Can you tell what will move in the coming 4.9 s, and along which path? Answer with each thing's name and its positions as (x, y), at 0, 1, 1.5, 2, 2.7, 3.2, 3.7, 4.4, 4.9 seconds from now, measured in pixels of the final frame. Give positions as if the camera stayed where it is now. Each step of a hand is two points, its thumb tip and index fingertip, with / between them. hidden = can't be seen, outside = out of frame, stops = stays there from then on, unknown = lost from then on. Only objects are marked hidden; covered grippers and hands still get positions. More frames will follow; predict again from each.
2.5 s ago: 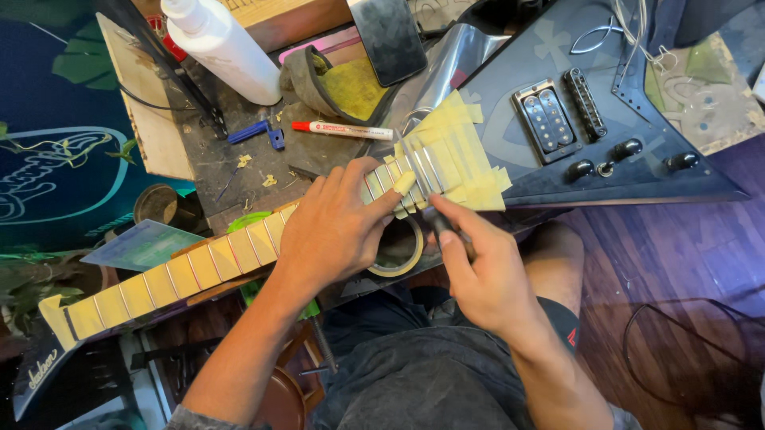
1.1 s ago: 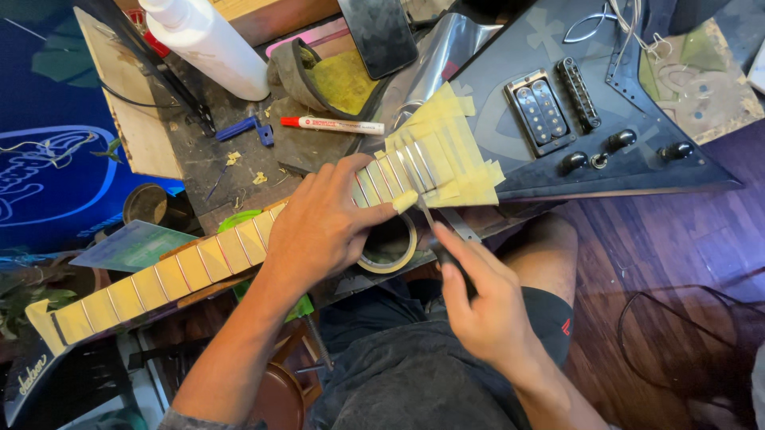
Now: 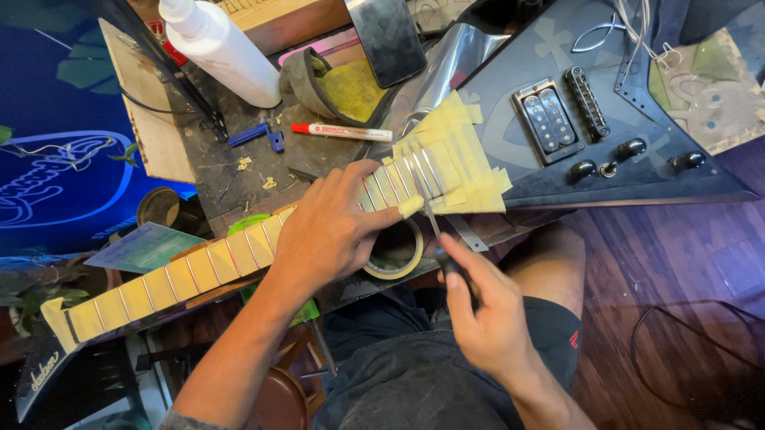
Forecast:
metal file with black and blue handle: (438, 236) (448, 261) (439, 241) (429, 211) (455, 241) (448, 250) (432, 209) (485, 229) (429, 172)
left hand: (370, 228)/(408, 207) (378, 221)/(399, 210) (372, 222)/(399, 208) (374, 224)/(402, 209) (383, 220)/(399, 209) (373, 218)/(404, 204) (376, 217)/(398, 206) (392, 219)/(392, 197) (388, 218)/(399, 192)
right hand: (454, 277)/(446, 239) (460, 302)/(455, 266) (447, 276)/(443, 236) (446, 248)/(441, 208) (468, 285)/(467, 244) (456, 302)/(453, 270) (443, 264)/(439, 225) (481, 285)/(525, 229) (426, 196)/(436, 199)

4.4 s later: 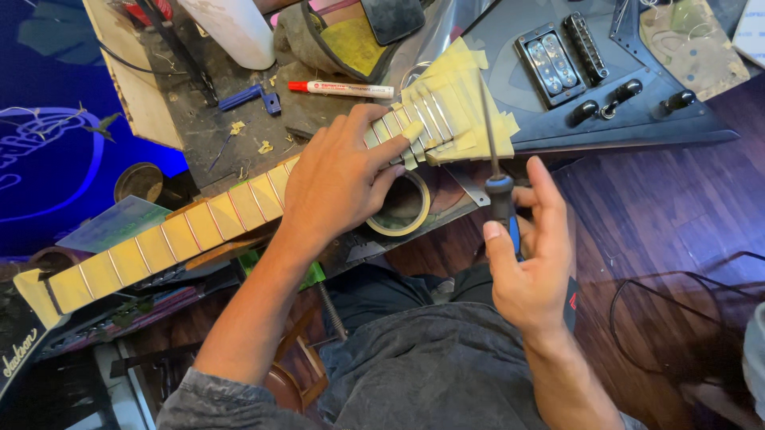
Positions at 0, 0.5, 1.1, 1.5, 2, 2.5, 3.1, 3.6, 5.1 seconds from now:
metal file with black and blue handle: (496, 170) (434, 123) (439, 124) (466, 143) (512, 164) (542, 174) (537, 178) (526, 184) (523, 185)
left hand: (398, 171)/(399, 147) (393, 171)/(405, 143) (393, 170)/(407, 144) (391, 170)/(410, 157) (395, 154)/(381, 158) (421, 144)/(374, 104) (414, 150)/(377, 97) (422, 152)/(375, 105) (413, 160)/(391, 109)
right hand: (494, 226)/(535, 166) (430, 148)/(442, 149) (438, 158)/(453, 174) (452, 172)/(455, 178) (485, 191)/(485, 191) (515, 201)/(515, 200) (513, 204)/(514, 204) (503, 209)/(503, 208) (500, 211)/(501, 212)

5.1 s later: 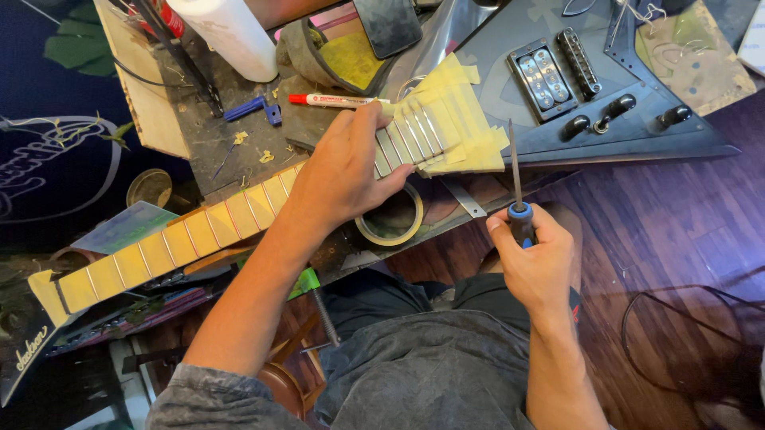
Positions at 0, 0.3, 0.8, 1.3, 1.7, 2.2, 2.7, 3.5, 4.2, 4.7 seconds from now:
metal file with black and blue handle: (518, 197) (520, 196) (517, 201) (489, 202) (445, 214) (457, 221) (448, 208) (448, 205) (417, 150) (449, 206)
left hand: (406, 170)/(383, 121) (401, 172)/(378, 121) (400, 181)/(395, 113) (409, 162)/(395, 126) (404, 165)/(391, 144) (390, 174)/(399, 172) (388, 178)/(398, 167) (404, 173)/(386, 170) (404, 169)/(386, 167) (400, 171)/(392, 173)
right hand: (494, 222)/(495, 224) (498, 222)/(497, 223) (494, 225)/(494, 225) (491, 253)/(493, 204) (455, 260)/(454, 211) (473, 267)/(480, 225) (463, 266)/(460, 225) (460, 267)/(454, 226) (431, 208)/(430, 156) (461, 253)/(455, 215)

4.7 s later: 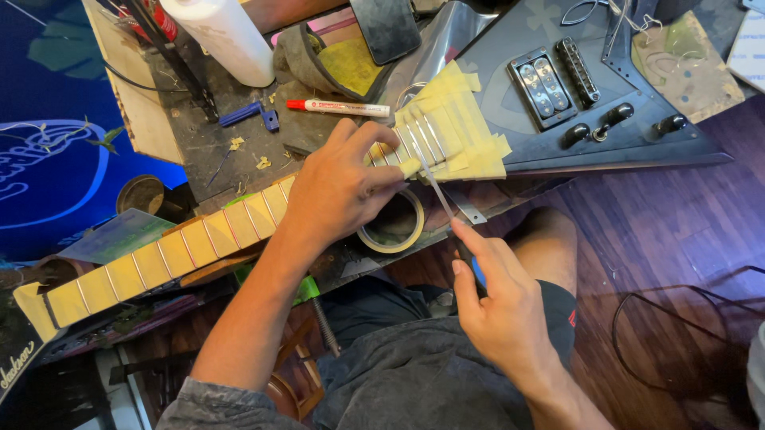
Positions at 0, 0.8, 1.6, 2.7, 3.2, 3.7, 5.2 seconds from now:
metal file with black and blue handle: (449, 215) (442, 210) (453, 218) (466, 207) (454, 232) (447, 215) (433, 183)
left hand: (400, 180)/(391, 182) (398, 178)/(388, 182) (401, 185)/(395, 184) (381, 199)/(399, 172) (376, 201)/(399, 180) (376, 199)/(410, 172) (385, 196)/(404, 172)
right hand: (462, 263)/(455, 224) (453, 265)/(447, 227) (464, 262)/(466, 219) (481, 259)/(482, 210) (465, 281)/(466, 239) (459, 260)/(461, 215) (445, 229)/(445, 185)

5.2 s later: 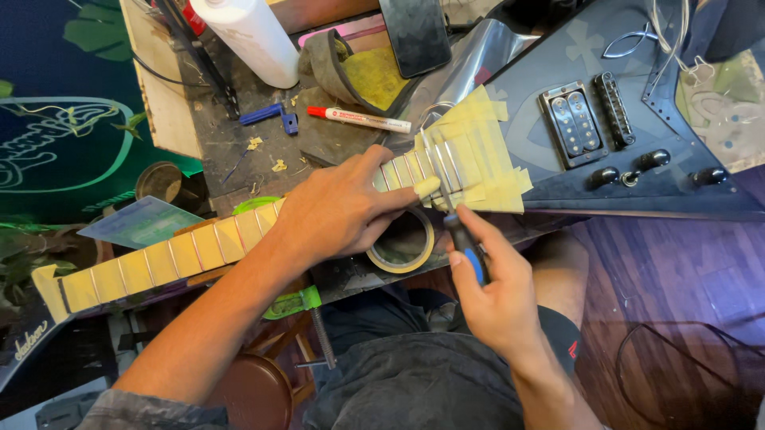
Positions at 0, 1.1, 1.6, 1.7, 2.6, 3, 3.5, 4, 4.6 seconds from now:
metal file with black and blue handle: (448, 205) (493, 268) (511, 271) (508, 270) (455, 244) (434, 210) (434, 202) (443, 193) (465, 242)
left hand: (397, 214)/(420, 191) (393, 205)/(393, 155) (391, 205)/(380, 158) (390, 205)/(379, 158) (392, 210)/(406, 199) (389, 211)/(406, 200) (394, 210)/(414, 192) (393, 206)/(416, 195) (393, 213)/(409, 201)
right hand: (456, 254)/(460, 209) (493, 320)/(509, 274) (509, 323)/(525, 277) (507, 323)/(522, 277) (462, 295)/(469, 247) (441, 242)/(440, 198) (444, 238)/(441, 193) (453, 235)/(453, 185) (485, 288)/(481, 242)

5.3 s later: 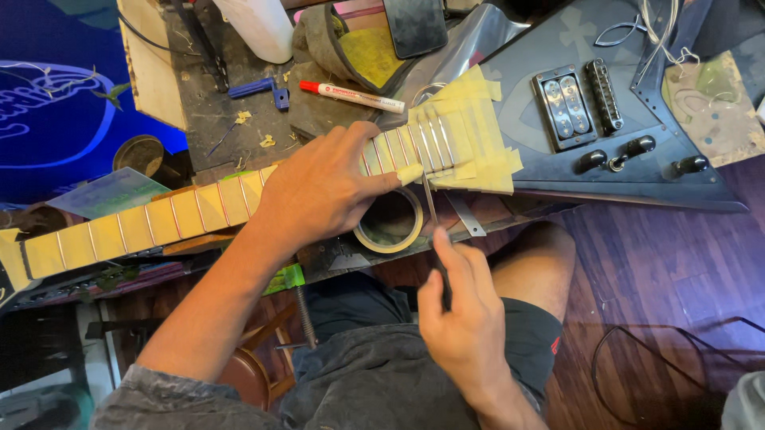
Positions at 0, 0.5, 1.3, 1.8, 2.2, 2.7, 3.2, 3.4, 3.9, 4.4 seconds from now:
metal file with black and blue handle: (433, 219) (424, 175) (442, 249) (428, 191) (427, 185) (419, 168) (426, 172) (445, 242) (443, 232) (440, 228)
right hand: (440, 271)/(440, 233) (431, 232)/(428, 188) (449, 294)/(450, 257) (434, 242)/(434, 198) (433, 241)/(436, 194) (431, 219)/(431, 167) (437, 219)/(443, 171) (459, 293)/(463, 244) (457, 279)/(458, 233) (449, 273)/(452, 232)

